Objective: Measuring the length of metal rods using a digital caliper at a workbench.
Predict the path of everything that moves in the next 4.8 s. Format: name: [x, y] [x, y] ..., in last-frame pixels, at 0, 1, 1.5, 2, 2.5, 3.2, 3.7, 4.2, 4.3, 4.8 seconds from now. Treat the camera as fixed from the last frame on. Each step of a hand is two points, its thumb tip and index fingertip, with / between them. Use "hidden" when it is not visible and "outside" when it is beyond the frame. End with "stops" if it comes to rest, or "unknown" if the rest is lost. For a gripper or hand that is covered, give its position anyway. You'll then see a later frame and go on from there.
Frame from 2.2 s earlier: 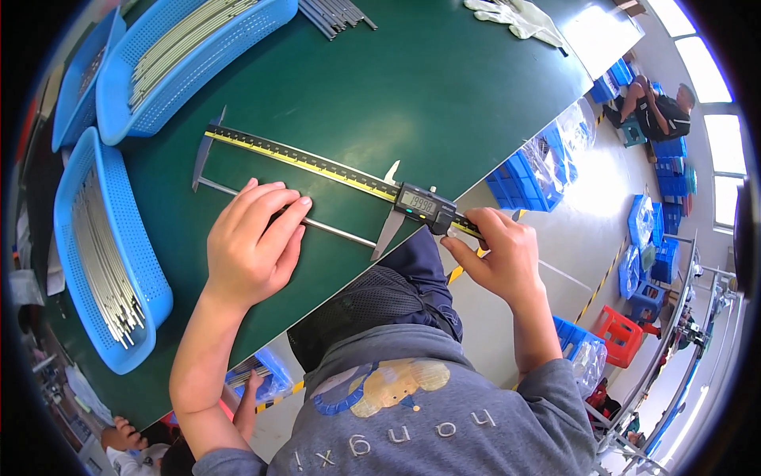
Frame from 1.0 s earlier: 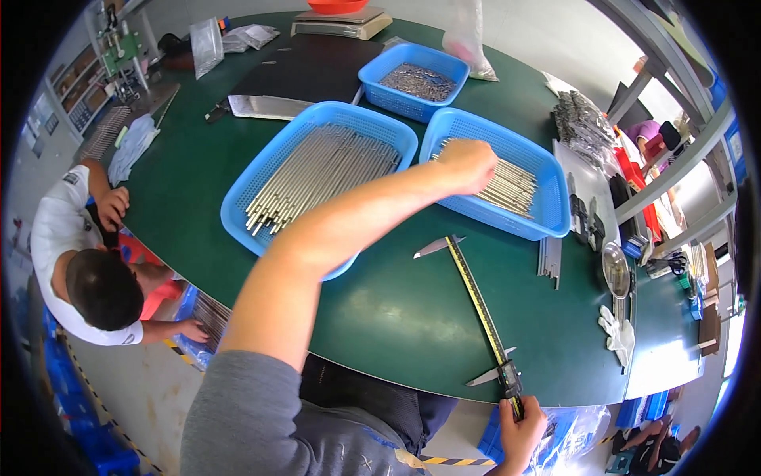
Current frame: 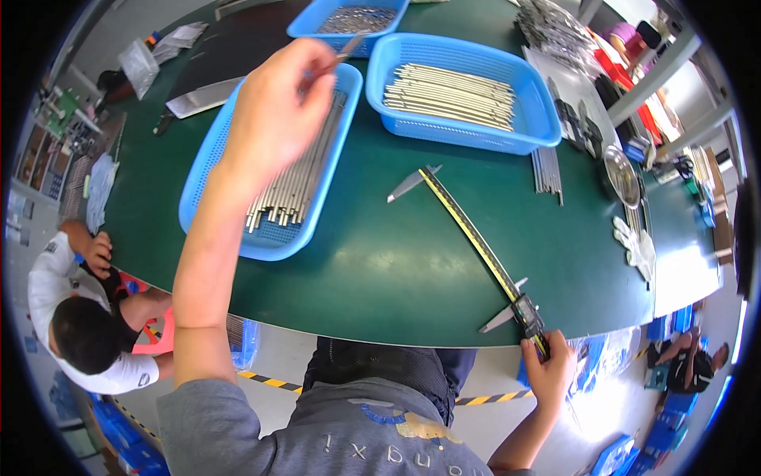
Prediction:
digital caliper: [490, 258] [487, 262] [485, 264] [478, 270] [472, 276] [481, 266] [488, 248] [486, 246] [484, 251] [487, 262]
metal rod: [314, 76] [444, 263] [440, 260] [435, 261] [430, 264] [479, 223] [456, 100] hidden hidden hidden
metal rod: hidden hidden hidden hidden hidden hidden hidden hidden [259, 104] [447, 277]
left hand: [331, 85]/[332, 74] [456, 309]/[462, 303] [446, 301]/[452, 296] [440, 296]/[448, 293] [433, 288]/[450, 285] [475, 228]/[486, 223] [468, 99]/[462, 101] [244, 131]/[248, 125] [265, 102]/[269, 92] [459, 323]/[472, 316]

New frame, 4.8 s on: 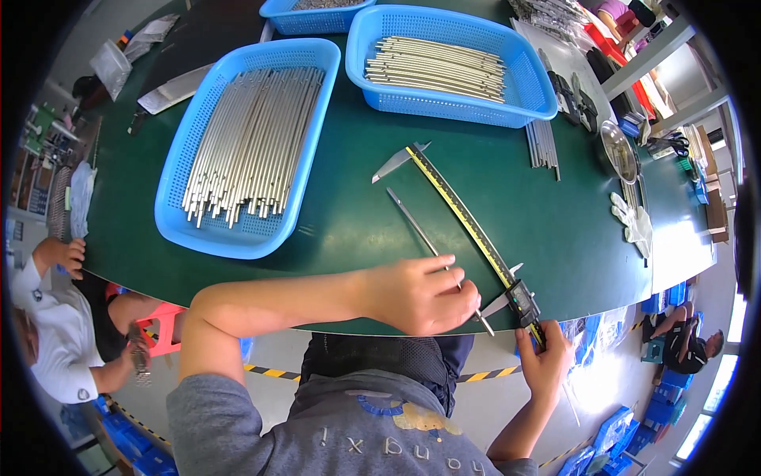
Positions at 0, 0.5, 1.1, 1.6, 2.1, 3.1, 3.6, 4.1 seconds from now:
digital caliper: [482, 240] [481, 237] [479, 233] [478, 235] [472, 245] [463, 248] [465, 227] [478, 222]
metal rod: [441, 259] [435, 243] [435, 242] [434, 244] [429, 242] [419, 244] [444, 51] [419, 55]
left hand: [456, 307]/[470, 299] [459, 291]/[461, 282] [450, 288]/[462, 280] [452, 290]/[453, 282] [437, 279]/[450, 274] [422, 264]/[437, 256] [462, 58]/[463, 55] [279, 69]/[274, 68]
right hand: [518, 331]/[537, 334] [519, 330]/[539, 334] [518, 329]/[538, 333] [517, 331]/[538, 335] [513, 339]/[531, 337] [498, 330]/[520, 333] [512, 312]/[534, 318] [525, 313]/[541, 319]

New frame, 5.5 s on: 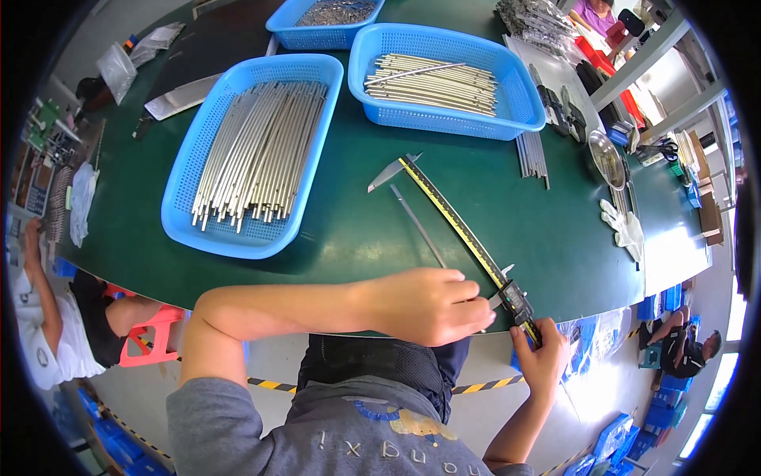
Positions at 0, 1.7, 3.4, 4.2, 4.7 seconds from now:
digital caliper: [474, 245] [470, 240] [472, 240] [464, 250] [460, 259]
metal rod: [438, 257] [425, 251] [424, 251] [418, 249] [419, 253]
left hand: [461, 320]/[486, 312] [454, 313]/[468, 305] [451, 314]/[456, 303] [440, 300]/[460, 296] [433, 298]/[460, 286]
right hand: [511, 329]/[533, 334] [512, 328]/[533, 335] [512, 329]/[533, 336] [504, 337]/[522, 340] [492, 339]/[514, 346]

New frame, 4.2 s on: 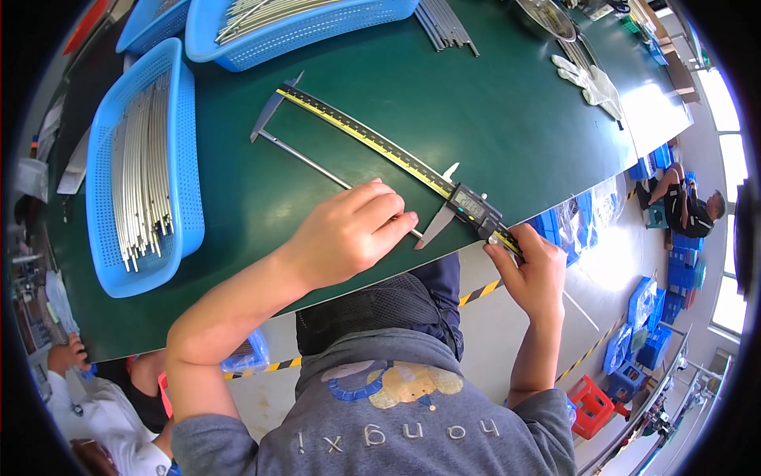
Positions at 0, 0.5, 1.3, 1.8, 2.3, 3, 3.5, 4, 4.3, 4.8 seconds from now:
metal rod: [341, 183] [340, 189] outside [299, 7] hidden hidden hidden hidden hidden hidden
left hand: [390, 231]/[411, 219] [380, 232]/[405, 208] outside [324, 14]/[316, 8] [151, 86]/[145, 91] [175, 71]/[183, 28] [393, 234]/[419, 214] [390, 227]/[405, 204] [382, 223]/[398, 206] [389, 231]/[400, 218]
right hand: [486, 246]/[510, 243] [474, 252]/[503, 252] [477, 235]/[506, 234] [478, 229]/[508, 230] [487, 230]/[515, 231] [497, 233]/[513, 218] [497, 238]/[512, 220] [498, 236]/[512, 220] [497, 241]/[512, 223] [497, 264]/[510, 243]

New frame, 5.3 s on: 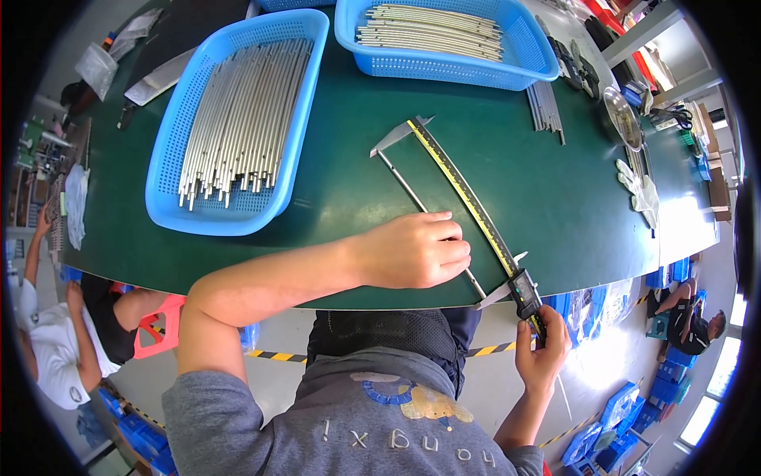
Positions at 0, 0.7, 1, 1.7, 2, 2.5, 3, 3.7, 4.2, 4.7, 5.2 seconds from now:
digital caliper: [482, 218] [474, 222] [474, 229] [469, 236] [462, 232] [483, 202] [493, 201] [476, 205] [478, 186] [492, 189] [492, 214]
metal rod: [433, 221] [425, 223] [425, 227] [423, 231] [417, 230] [454, 206] [643, 154] hidden hidden hidden hidden
metal rod: hidden hidden hidden hidden hidden hidden hidden hidden [208, 139] [223, 90] [452, 238]
left hand: [447, 265]/[460, 257] [434, 261]/[453, 256] [433, 262]/[452, 258] [427, 254]/[453, 251] [417, 251]/[445, 247] [453, 210]/[470, 209] [637, 149]/[645, 161] [568, 89]/[579, 86] [238, 93]/[225, 99] [229, 66]/[233, 60] [458, 288]/[479, 277]
right hand: [524, 324]/[540, 309] [516, 323]/[535, 312] [514, 324]/[533, 317] [506, 320]/[527, 318] [501, 319]/[523, 314] [512, 271]/[532, 272] [504, 259]/[515, 259] [506, 266]/[523, 261] [537, 267]/[555, 263] [544, 274]/[559, 265] [533, 309]/[552, 296]

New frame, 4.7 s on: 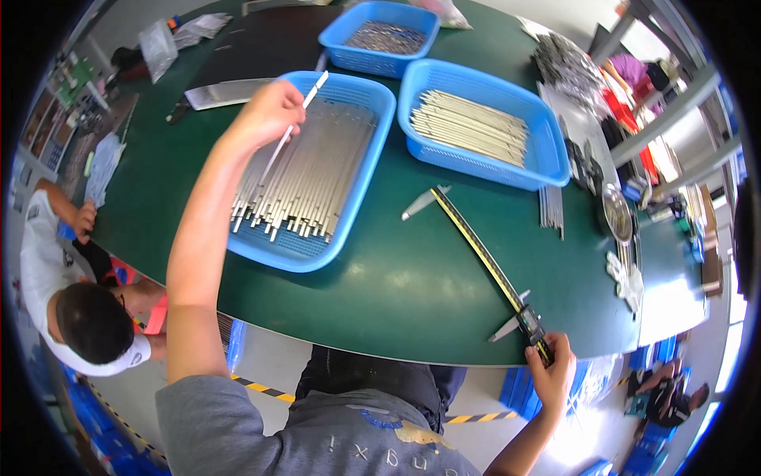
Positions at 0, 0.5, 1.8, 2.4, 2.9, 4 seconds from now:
digital caliper: [496, 273] [492, 293] [491, 295] [478, 303] [473, 308] [487, 279]
metal rod: [289, 131] [459, 308] [451, 295] [443, 292] [437, 294] [476, 137]
left hand: [301, 111]/[304, 105] [457, 350]/[477, 342] [457, 334]/[465, 325] [443, 320]/[461, 318] [434, 313]/[456, 311] [488, 140]/[484, 137]
right hand: [529, 348]/[544, 342] [516, 378]/[534, 368] [514, 382]/[532, 372] [495, 387]/[513, 381] [487, 382]/[506, 385] [513, 358]/[529, 361]

